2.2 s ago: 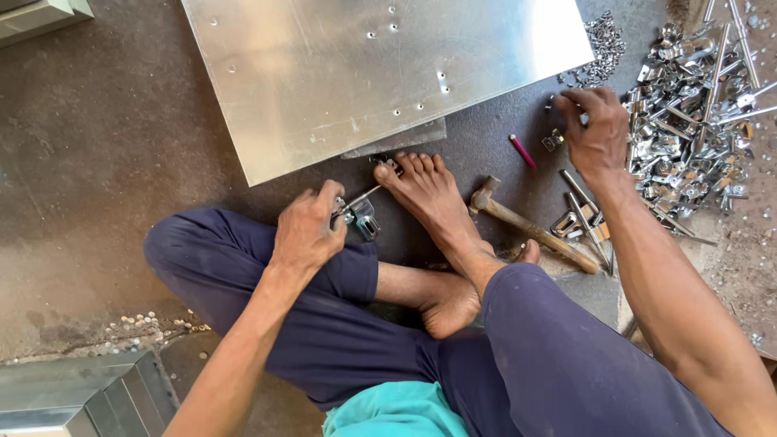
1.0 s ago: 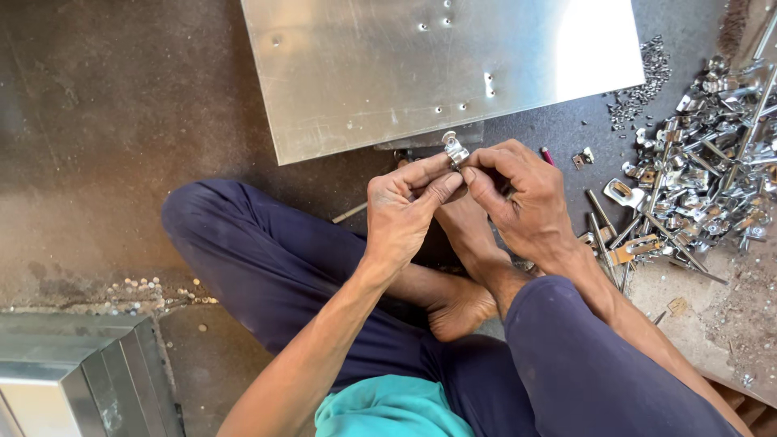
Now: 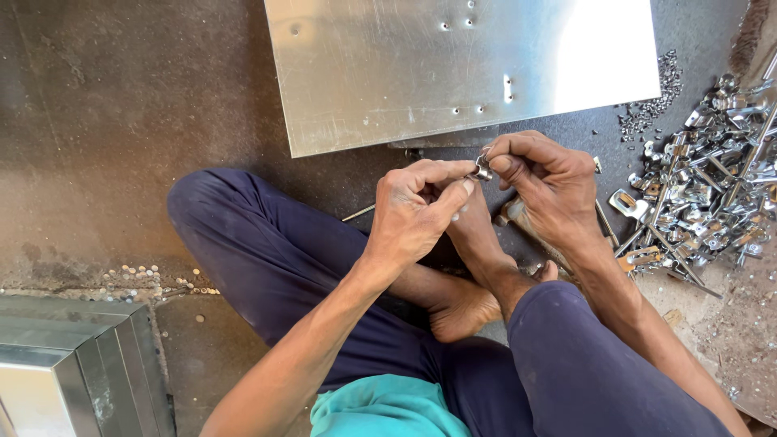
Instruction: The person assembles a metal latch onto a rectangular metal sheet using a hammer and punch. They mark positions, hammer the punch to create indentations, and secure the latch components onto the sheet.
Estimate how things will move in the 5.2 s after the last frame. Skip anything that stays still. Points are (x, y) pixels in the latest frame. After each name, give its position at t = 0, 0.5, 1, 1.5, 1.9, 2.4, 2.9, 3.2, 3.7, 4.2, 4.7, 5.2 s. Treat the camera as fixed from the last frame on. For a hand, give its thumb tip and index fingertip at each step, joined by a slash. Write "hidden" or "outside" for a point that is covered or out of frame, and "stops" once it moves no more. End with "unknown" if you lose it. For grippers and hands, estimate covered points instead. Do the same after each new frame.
rectangular metal sheet panel: (461, 63) (461, 63) (461, 63) (461, 63) (461, 63) (461, 63) (455, 56) outside (495, 10) outside (436, 0) (407, 38)
small shiny latch piece: (482, 169) (487, 129) (491, 124) (488, 129) (476, 104) (484, 107) hidden hidden hidden hidden hidden hidden
thin metal punch with dark head: hidden hidden hidden hidden hidden hidden hidden hidden hidden (420, 175) (426, 192) (514, 232)
left hand: (467, 184)/(472, 166) (472, 132)/(480, 121) (470, 134)/(477, 122) (471, 134)/(479, 121) (460, 90)/(462, 87) (460, 106)/(459, 107) (295, 163)/(294, 134) (564, 186)/(575, 171) (486, 80)/(491, 103) (405, 33)/(407, 41) (414, 35)/(415, 42) (409, 143)/(408, 144)
right hand: (492, 160)/(488, 150) (506, 113)/(506, 102) (504, 121)/(507, 113) (501, 117)/(507, 108) (494, 95)/(500, 86) (498, 96)/(500, 65) (459, 145)/(480, 122) outside (500, 70)/(502, 87) (439, 173)/(469, 93) (446, 216)/(434, 198) (543, 109)/(548, 106)

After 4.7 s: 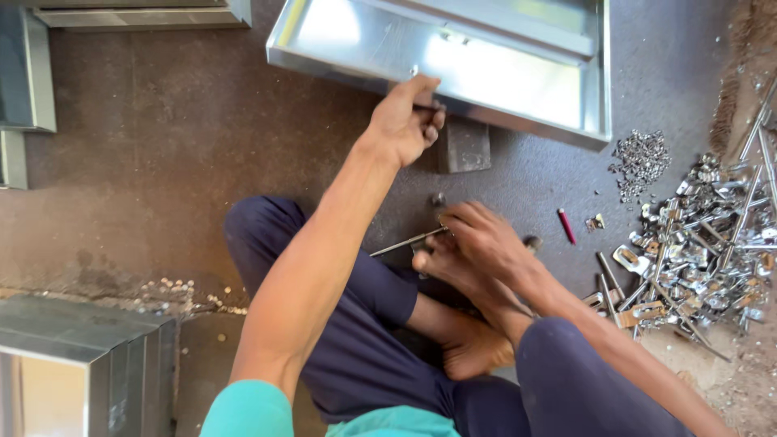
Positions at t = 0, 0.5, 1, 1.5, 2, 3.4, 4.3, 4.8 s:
rectangular metal sheet panel: (455, 51) (430, 79) (433, 100) (430, 90) (433, 90) (482, 83) (500, 84) (510, 85)
wooden-handled hammer: (532, 245) (532, 245) (532, 245) (552, 270) (481, 157) (600, 86) (559, 159) (594, 146)
thin metal punch with dark head: (439, 206) (520, 238) stops
left hand: (436, 77)/(436, 84) (427, 166)/(426, 167) (427, 170)/(424, 163) (424, 151)/(414, 136) (428, 148)/(417, 134) (467, 142)/(462, 145) (456, 145)/(442, 121) (451, 148)/(436, 125)
right hand: (457, 234)/(447, 216) (547, 143)/(552, 142) (545, 175)/(546, 178) (569, 308)/(574, 286) (523, 224)/(528, 238) (543, 150)/(572, 148) (542, 235)/(540, 248) (548, 231)/(543, 245)

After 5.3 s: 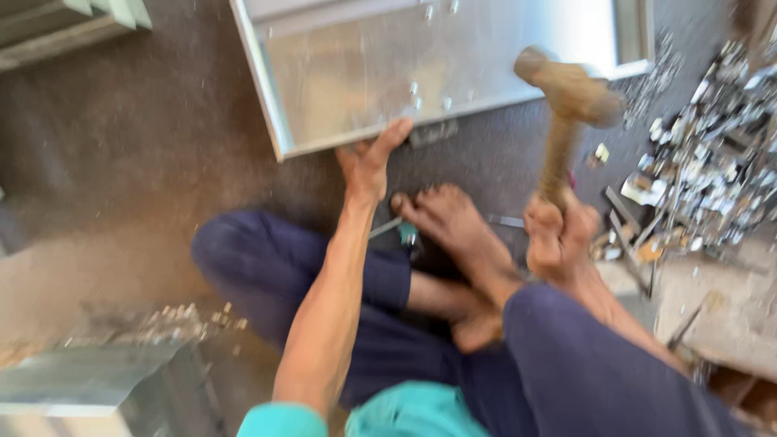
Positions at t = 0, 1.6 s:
rectangular metal sheet panel: (447, 55) (435, 41)
wooden-handled hammer: (561, 140) (505, 145)
right hand: (528, 203)/(525, 213) (502, 216)/(498, 215)

